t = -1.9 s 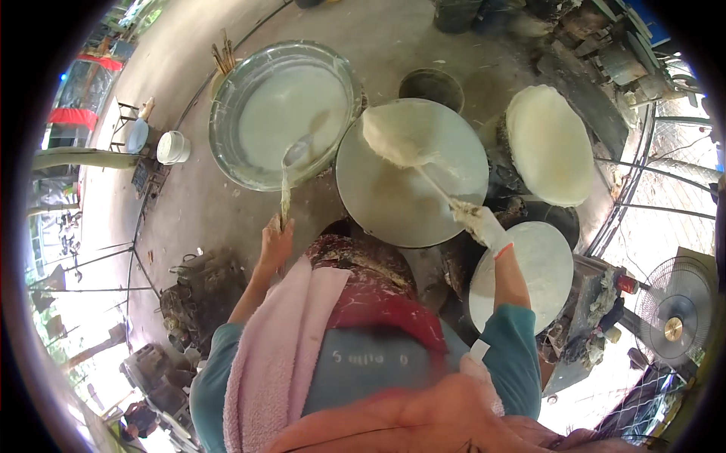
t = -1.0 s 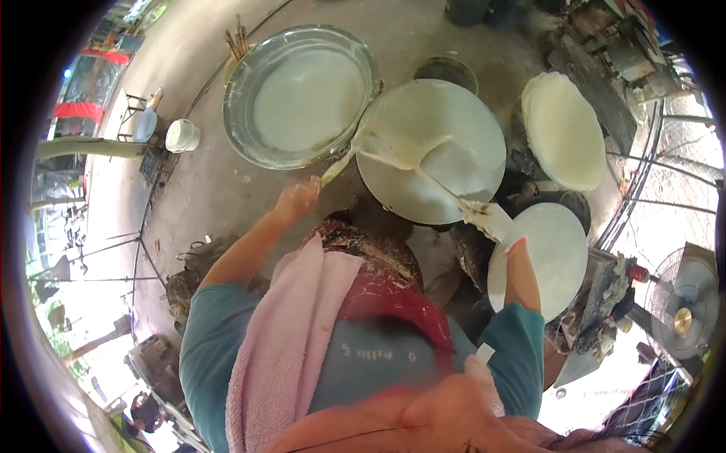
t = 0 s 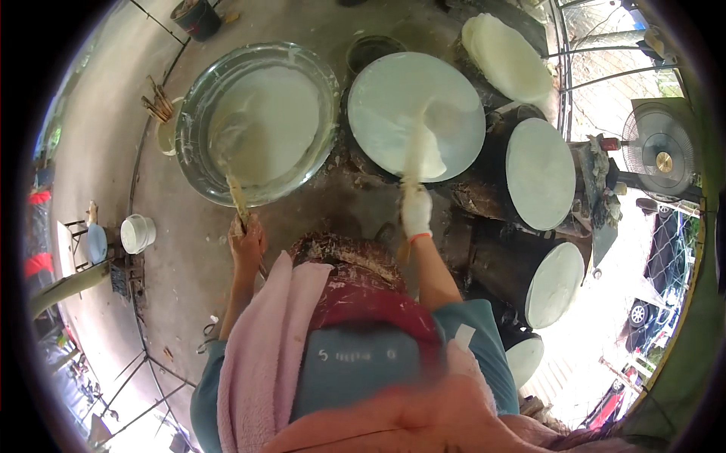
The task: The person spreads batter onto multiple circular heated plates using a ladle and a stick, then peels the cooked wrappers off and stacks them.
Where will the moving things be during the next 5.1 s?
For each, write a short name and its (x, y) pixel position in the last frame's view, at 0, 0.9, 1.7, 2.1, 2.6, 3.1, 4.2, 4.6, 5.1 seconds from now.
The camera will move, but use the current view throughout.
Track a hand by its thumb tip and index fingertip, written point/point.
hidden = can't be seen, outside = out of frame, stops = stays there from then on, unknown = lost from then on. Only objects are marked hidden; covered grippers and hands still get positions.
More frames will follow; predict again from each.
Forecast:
metal ladle with batter-coated handle: (235, 187) (252, 218) (289, 191) (326, 184) (410, 92) (389, 131) (388, 132) (388, 94) (500, 165)
long flat wooden stick: (415, 159) (426, 163) (473, 167) (454, 184) (447, 173) (420, 162) (406, 169) (425, 174) (509, 322)
left hand: (256, 215)/(258, 220) (277, 241)/(280, 245) (315, 224)/(311, 228) (346, 212)/(343, 220) (410, 108)/(405, 113) (393, 147)/(393, 152) (393, 145)/(393, 151) (355, 113)/(367, 123) (481, 153)/(488, 172)
right hand: (413, 179)/(404, 189) (456, 199)/(455, 194) (467, 198)/(469, 189) (460, 197)/(454, 190) (462, 213)/(461, 203) (407, 200)/(410, 194) (399, 223)/(405, 216) (409, 221)/(420, 215) (489, 322)/(487, 318)

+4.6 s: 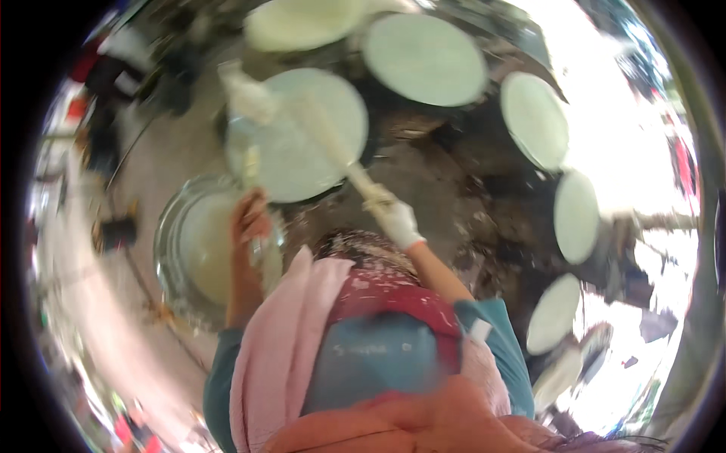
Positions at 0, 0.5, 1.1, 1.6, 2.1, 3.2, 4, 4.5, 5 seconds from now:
metal ladle with batter-coated handle: (251, 161) (372, 106) (531, 93) (528, 70) (575, 145) (597, 286) (567, 249) (485, 263) (236, 295)
long flat wooden stick: (346, 164) (532, 192) (566, 158) (605, 139) (600, 367) (486, 434) (573, 358) (519, 326) (410, 261)
thin round cooked wrapper: (534, 120) (534, 120) (538, 122) (574, 119) (593, 320) (477, 383) (560, 386) (560, 383) hidden
thin round cooked wrapper: (558, 379) (558, 379) (558, 379) (558, 379) (558, 379) (479, 384) (582, 394) (582, 393) hidden
left hand: (248, 197)/(263, 193) (348, 118)/(368, 123) (516, 97)/(535, 111) (514, 66)/(522, 78) (565, 131)/(567, 144) (597, 273)/(593, 284) (559, 247)/(559, 258) (465, 281)/(474, 281) (253, 307)/(261, 310)
right hand: (373, 207)/(377, 193) (516, 209)/(513, 206) (556, 152)/(559, 155) (588, 144)/(594, 146) (592, 352)/(593, 356) (472, 417)/(470, 421) (563, 379)/(565, 379) (565, 364)/(564, 366) (424, 313)/(440, 297)

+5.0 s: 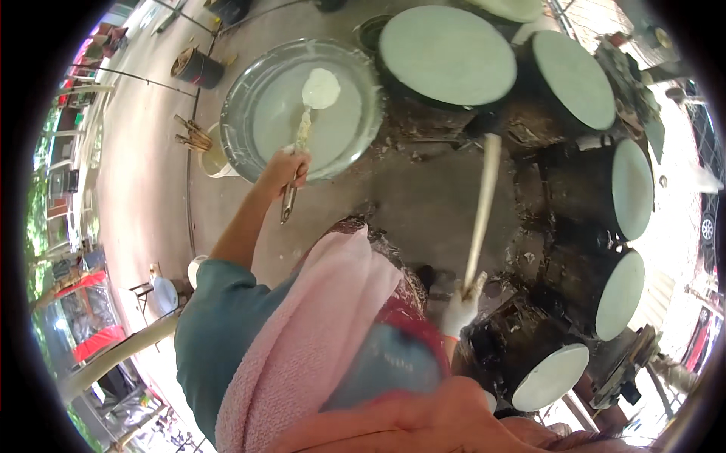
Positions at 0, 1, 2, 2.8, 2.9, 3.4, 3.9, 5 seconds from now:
metal ladle with batter-coated handle: (304, 130) (304, 189) (366, 118) (574, 403) (571, 412) outside (441, 426) (526, 383)
long flat wooden stick: (481, 221) (337, 236) (489, 252) (492, 405) (500, 414) (415, 422) (406, 412) (418, 416)
left hand: (310, 153)/(314, 162) (298, 193)/(304, 202) (350, 126)/(348, 147) (572, 399)/(562, 400) (571, 407)/(563, 409) (497, 452)/(492, 447) (439, 415)/(446, 415) (515, 369)/(516, 376)
right hand: (462, 282)/(486, 275) (350, 291)/(360, 280) (428, 294)/(446, 291) (462, 390)/(463, 392) (475, 401)/(476, 404) (421, 394)/(410, 397) (407, 387)/(399, 393) (401, 405)/(401, 404)

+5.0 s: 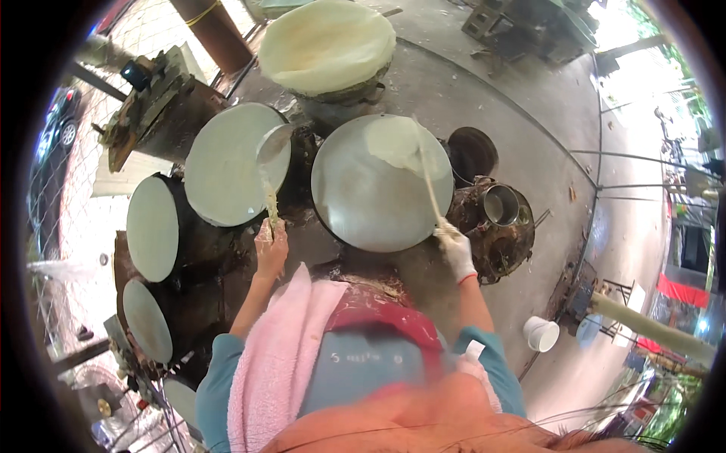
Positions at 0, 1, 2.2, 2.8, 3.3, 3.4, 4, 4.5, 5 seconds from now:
metal ladle with batter-coated handle: (270, 196) (273, 240) (297, 198) (348, 264) (263, 268) (263, 273) (295, 274) (307, 280) (314, 266)
long flat wooden stick: (430, 187) (425, 171) (417, 163) (424, 215) (389, 219) (395, 220) (404, 243) (428, 208) (456, 209)
left hand: (282, 230)/(282, 221) (301, 261)/(304, 258) (302, 224)/(295, 228) (342, 287)/(337, 280) (276, 295)/(272, 295) (278, 299)/(276, 300) (315, 309)/(313, 300) (328, 310)/(326, 310) (335, 299)/(331, 292)
right hand: (439, 231)/(440, 221) (452, 192)/(448, 183) (448, 177)/(441, 169) (435, 259)/(429, 258) (380, 243)/(380, 247) (389, 243)/(387, 253) (416, 264)/(421, 263) (449, 235)/(449, 225) (458, 248)/(459, 236)

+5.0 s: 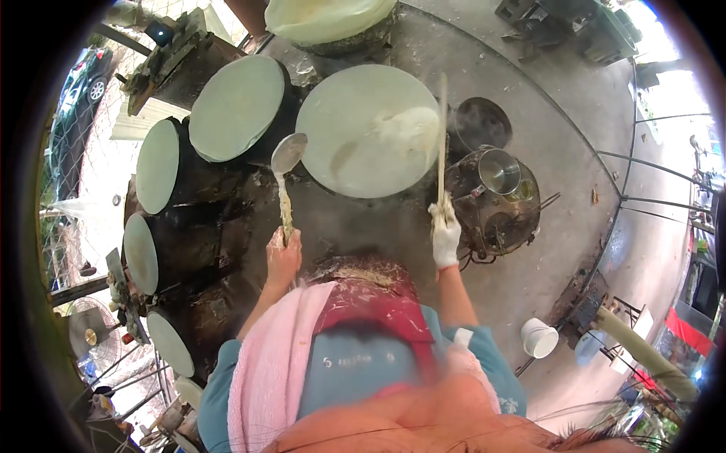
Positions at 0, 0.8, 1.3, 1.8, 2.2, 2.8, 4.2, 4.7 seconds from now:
metal ladle with batter-coated handle: (285, 204) (367, 136) (332, 141) (153, 200) (117, 265) (132, 267) (161, 316) (167, 325)
long flat wooden stick: (441, 164) (381, 188) (379, 201) (396, 178) (179, 203) (152, 234) (146, 246) (153, 249)
left hand: (299, 241)/(298, 233) (367, 148)/(363, 160) (326, 141)/(330, 150) (152, 215)/(157, 223) (122, 266)/(128, 266) (142, 271)/(139, 273) (170, 314)/(169, 314) (172, 321)/(176, 323)
right hand: (440, 207)/(444, 195) (364, 226)/(367, 218) (375, 217)/(375, 217) (389, 217)/(400, 204) (206, 223)/(207, 209) (163, 241)/(165, 234) (150, 234)/(153, 233) (150, 225)/(154, 226)

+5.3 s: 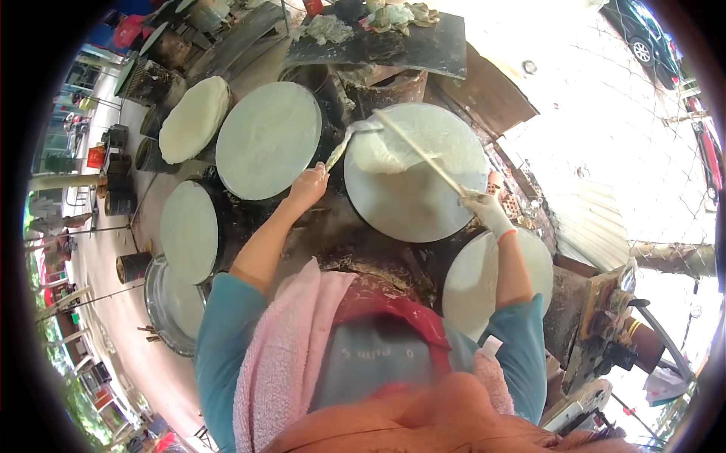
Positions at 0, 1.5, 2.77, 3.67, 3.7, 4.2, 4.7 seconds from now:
metal ladle with batter-coated handle: (337, 153) (293, 193) (316, 214) (416, 151) (417, 155) (385, 173) (379, 128)
long flat wooden stick: (433, 165) (430, 208) (467, 222) (428, 246) (436, 240) (383, 203) (424, 223)
left hand: (328, 175)/(320, 172) (291, 223)/(289, 219) (315, 250)/(313, 251) (412, 167)/(404, 171) (414, 168)/(407, 171) (391, 186)/(388, 187) (369, 130)/(373, 144)
right hand: (466, 199)/(464, 190) (418, 242)/(412, 248) (436, 247)/(443, 240) (412, 273)/(421, 265) (408, 276)/(419, 269) (365, 233)/(369, 227) (399, 245)/(405, 241)

